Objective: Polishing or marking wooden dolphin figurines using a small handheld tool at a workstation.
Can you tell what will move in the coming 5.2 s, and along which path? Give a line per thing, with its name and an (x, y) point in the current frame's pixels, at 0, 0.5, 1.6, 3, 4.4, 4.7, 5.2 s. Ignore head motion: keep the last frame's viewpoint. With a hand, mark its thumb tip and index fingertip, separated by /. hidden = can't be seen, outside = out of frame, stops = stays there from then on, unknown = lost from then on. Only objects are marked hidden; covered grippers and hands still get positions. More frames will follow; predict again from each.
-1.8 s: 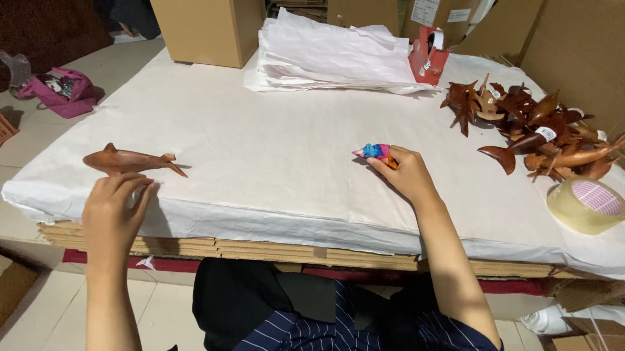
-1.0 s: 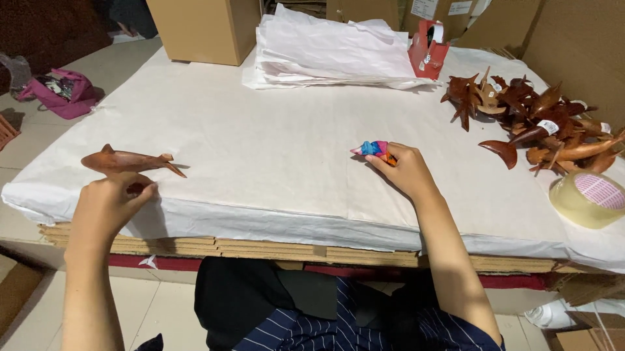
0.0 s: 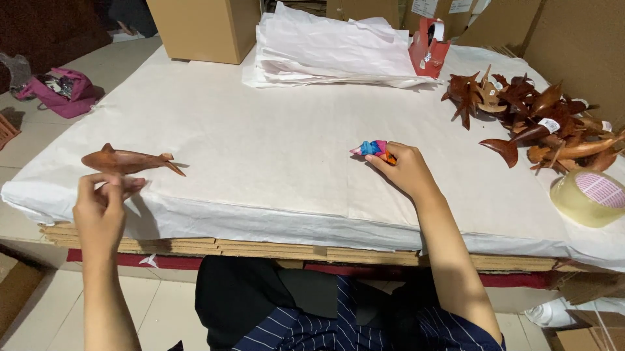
small scrap of clear tape: (135, 182) (139, 181) hidden hidden hidden (156, 281) (150, 263)
left hand: (115, 180)/(114, 183) (132, 181)/(123, 170) (159, 183)/(147, 179) (223, 254)/(217, 255) (127, 283)/(152, 297) (128, 281)/(157, 277) (148, 275)/(153, 275)

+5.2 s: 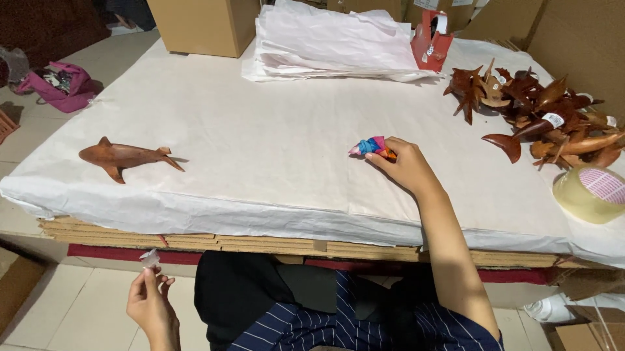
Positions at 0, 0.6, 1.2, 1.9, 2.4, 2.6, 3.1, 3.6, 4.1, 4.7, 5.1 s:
multicolored polishing cloth: (372, 147) (372, 146) (371, 147) (385, 133) (451, 115) (492, 118) (505, 134) (389, 140) (380, 88) (399, 110) (388, 113)
wooden whale figurine with label: (535, 128) (535, 128) (535, 128) (535, 128) (535, 128) (535, 128) (541, 129) (419, 101) (305, 110) (340, 116) (361, 112)
left hand: (147, 271)/(153, 271) (118, 298)/(109, 286) (126, 291)/(94, 275) (206, 243)/(207, 237) (386, 158)/(384, 159) (382, 157)/(379, 153) (379, 160)/(378, 155) (373, 127)/(369, 116) (322, 105)/(312, 106) (346, 121)/(328, 90) (363, 135)/(346, 119)
right hand: (368, 155)/(370, 152) (368, 155)/(369, 151) (366, 155)/(368, 151) (400, 143)/(387, 119) (443, 122)/(457, 119) (493, 118)/(498, 109) (503, 138)/(515, 134) (399, 146)/(387, 133) (380, 96)/(384, 69) (400, 109)/(403, 104) (406, 100)/(392, 91)

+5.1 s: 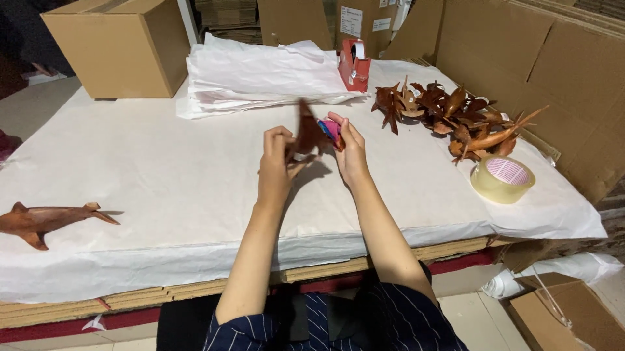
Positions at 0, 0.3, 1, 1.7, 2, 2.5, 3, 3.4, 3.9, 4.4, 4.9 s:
multicolored polishing cloth: (331, 132) (345, 132) (317, 153) (329, 151) (333, 138) (320, 149) (332, 131) (320, 146) (326, 149) (328, 145) (318, 143)
wooden whale figurine with label: (306, 135) (311, 141) (299, 162) (305, 162) (309, 163) (304, 159) (316, 139) (307, 134) (313, 135) (308, 133) (303, 132)
left hand: (312, 155)/(293, 143) (316, 163)/(297, 136) (305, 171)/(301, 154) (307, 171)/(303, 153) (311, 176)/(308, 157) (308, 171)/(290, 165) (328, 172)/(309, 142) (294, 141)/(297, 133) (306, 144)/(306, 137) (297, 143)/(295, 132) (300, 144)/(292, 130)
right hand: (344, 118)/(331, 112) (348, 130)/(347, 122) (308, 154)/(311, 146) (326, 146)/(325, 142) (335, 133)/(331, 127) (313, 150)/(316, 146) (331, 129)/(327, 135) (312, 141)/(312, 141) (323, 137)/(319, 142) (337, 126)/(321, 142) (333, 131)/(319, 126)

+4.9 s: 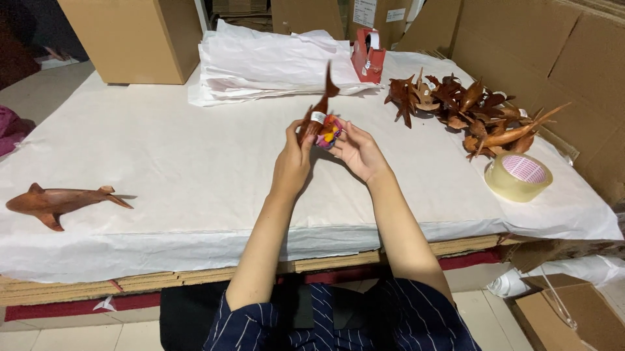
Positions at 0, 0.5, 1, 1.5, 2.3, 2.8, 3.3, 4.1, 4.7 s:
multicolored polishing cloth: (328, 135) (346, 129) (340, 139) (337, 154) (338, 117) (307, 134) (311, 139) (304, 136) (310, 136)
wooden whale figurine with label: (314, 122) (324, 127) (327, 126) (321, 154) (312, 145) (285, 131) (275, 130) stops
left hand: (311, 134)/(303, 120) (315, 137)/(313, 129) (329, 147)/(317, 129) (313, 131)/(318, 140) (309, 129)/(310, 140) (278, 121)/(281, 129) (262, 119)/(271, 129) (265, 124)/(269, 134) (273, 119)/(274, 125)
right hand: (344, 122)/(331, 116) (346, 123)/(352, 118) (337, 130)/(338, 124) (322, 136)/(319, 142) (342, 119)/(342, 107) (315, 141)/(306, 129) (316, 140)/(307, 137) (310, 144)/(300, 135) (300, 152)/(301, 129)

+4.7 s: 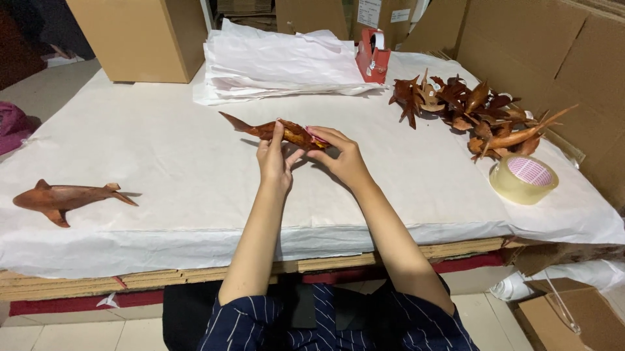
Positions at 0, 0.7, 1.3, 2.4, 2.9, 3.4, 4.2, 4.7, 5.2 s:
multicolored polishing cloth: (316, 137) (337, 121) (328, 145) (309, 140) (335, 142) (348, 134) (336, 138) (333, 134) (324, 135)
wooden whale figurine with label: (283, 133) (290, 126) (298, 131) (287, 132) (317, 137) (315, 134) (314, 130) (296, 125) (290, 128)
left hand: (279, 120)/(279, 126) (289, 117)/(279, 117) (301, 122)/(294, 119) (282, 124)/(283, 122) (325, 134)/(317, 123) (315, 125)/(312, 120) (314, 130)/(306, 119) (301, 124)/(293, 116) (300, 121)/(279, 117)
right hand: (306, 153)/(307, 130) (347, 124)/(349, 106) (310, 148)/(314, 133) (305, 153)/(299, 133) (327, 139)/(323, 135) (347, 125)/(347, 120) (333, 133)/(331, 133) (331, 131)/(334, 121) (325, 139)/(322, 125)

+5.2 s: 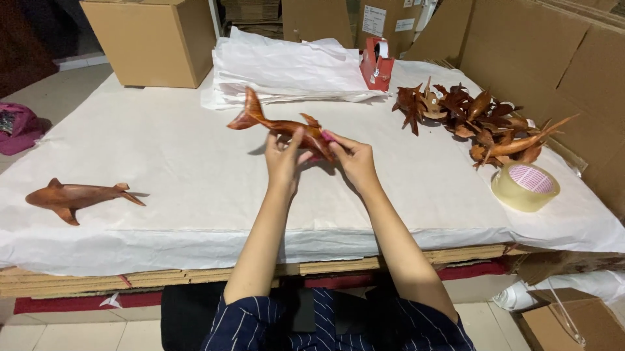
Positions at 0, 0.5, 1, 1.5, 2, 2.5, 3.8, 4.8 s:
multicolored polishing cloth: (327, 138) (331, 134) (315, 142) (313, 159) (312, 144) (336, 146) (302, 127) (330, 129)
wooden whale figurine with label: (295, 131) (306, 136) (282, 128) (270, 133) (276, 137) (284, 135) (297, 147) (301, 139)
left hand: (304, 125)/(285, 120) (321, 135)/(302, 126) (293, 123)/(275, 120) (270, 124)/(255, 128) (295, 125)/(271, 126) (288, 123)/(275, 127) (295, 126)/(301, 126) (295, 128)/(301, 126)
right hand: (328, 142)/(326, 128) (334, 139)/(333, 127) (321, 145)/(319, 134) (316, 151)/(313, 142) (309, 161)/(304, 135) (340, 125)/(338, 125) (303, 151)/(297, 123) (338, 134)/(334, 119)

